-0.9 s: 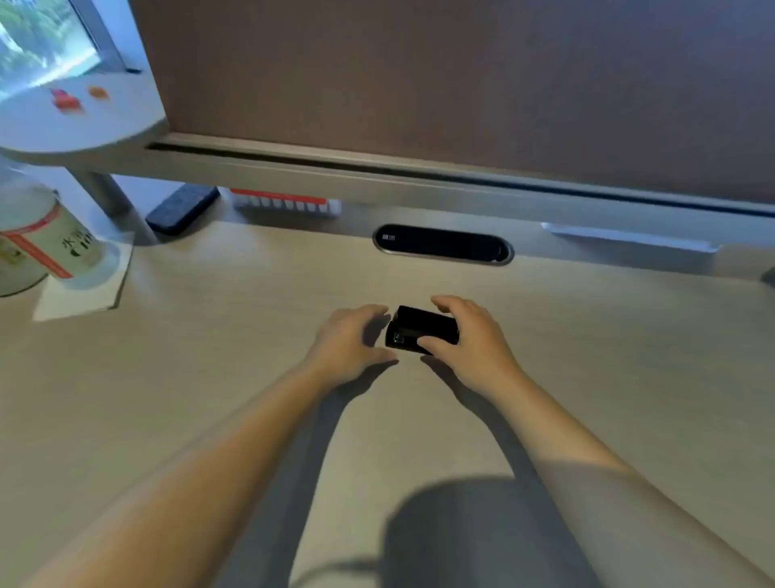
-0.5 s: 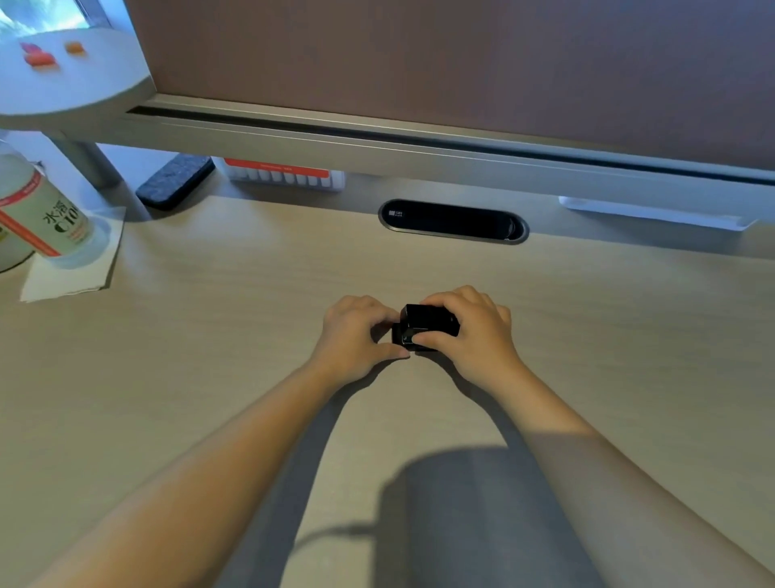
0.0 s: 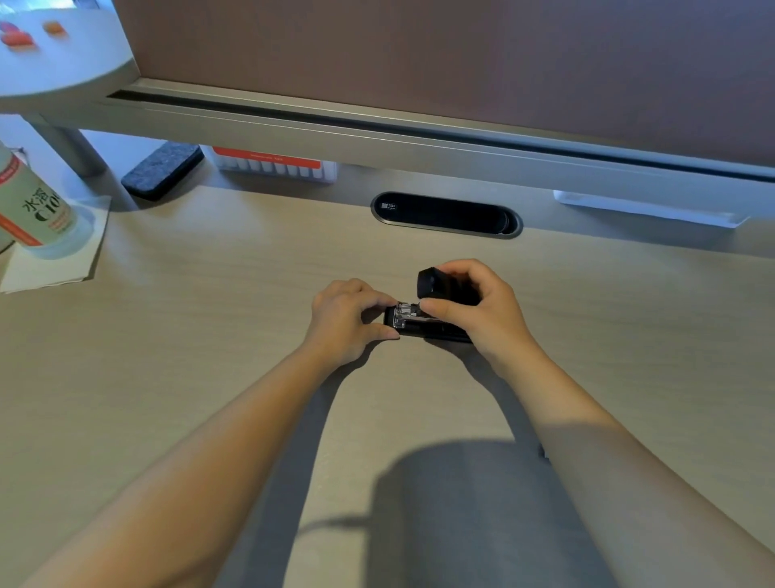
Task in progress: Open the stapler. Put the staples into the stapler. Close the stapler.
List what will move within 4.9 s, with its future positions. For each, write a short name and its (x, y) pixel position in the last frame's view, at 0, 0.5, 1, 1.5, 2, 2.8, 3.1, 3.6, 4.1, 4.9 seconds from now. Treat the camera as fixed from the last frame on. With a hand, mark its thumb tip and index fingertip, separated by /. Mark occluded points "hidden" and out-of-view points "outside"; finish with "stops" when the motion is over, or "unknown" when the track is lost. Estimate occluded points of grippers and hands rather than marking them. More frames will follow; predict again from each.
black stapler: (430, 318) (457, 324) (468, 326) (475, 337) (481, 373) (468, 425) (462, 423) (458, 421) (465, 417) (486, 428)
silver strip of staples: hidden (563, 457) (563, 457) (563, 457) (570, 468) (443, 419) (432, 418) (430, 420) hidden hidden
left hand: (398, 328)/(396, 299) (395, 326)/(394, 298) (395, 331)/(393, 304) (403, 352)/(400, 327) (408, 384)/(408, 358) (404, 426)/(410, 397) stops
right hand: (409, 303)/(425, 276) (528, 283)/(539, 263) (571, 333)/(576, 307) (547, 377)/(566, 340) (554, 461)/(552, 449) (441, 418)/(436, 397) (434, 417)/(429, 395) (432, 422)/(429, 396) (426, 436)/(421, 405) (580, 447)/(652, 401)

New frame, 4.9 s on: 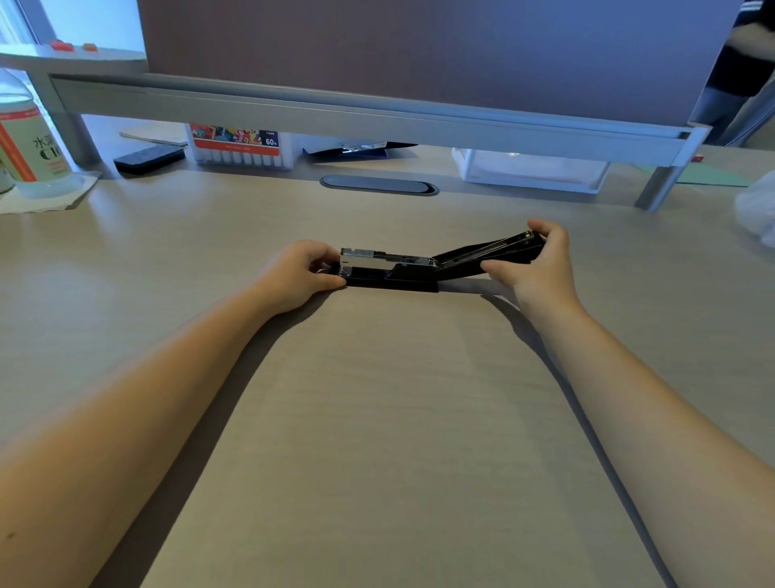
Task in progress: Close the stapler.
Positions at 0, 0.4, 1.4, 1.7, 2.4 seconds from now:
black stapler: (412, 270) (403, 270) (386, 260) (387, 264) (387, 239)
left hand: (344, 278)/(349, 261) (345, 275)/(351, 259) (351, 215)/(353, 249) (351, 232)/(347, 256) (350, 256)/(348, 241)
right hand: (482, 260)/(526, 220) (439, 220)/(462, 173) (405, 260)/(403, 232) (405, 269)/(401, 239) (405, 255)/(403, 218)

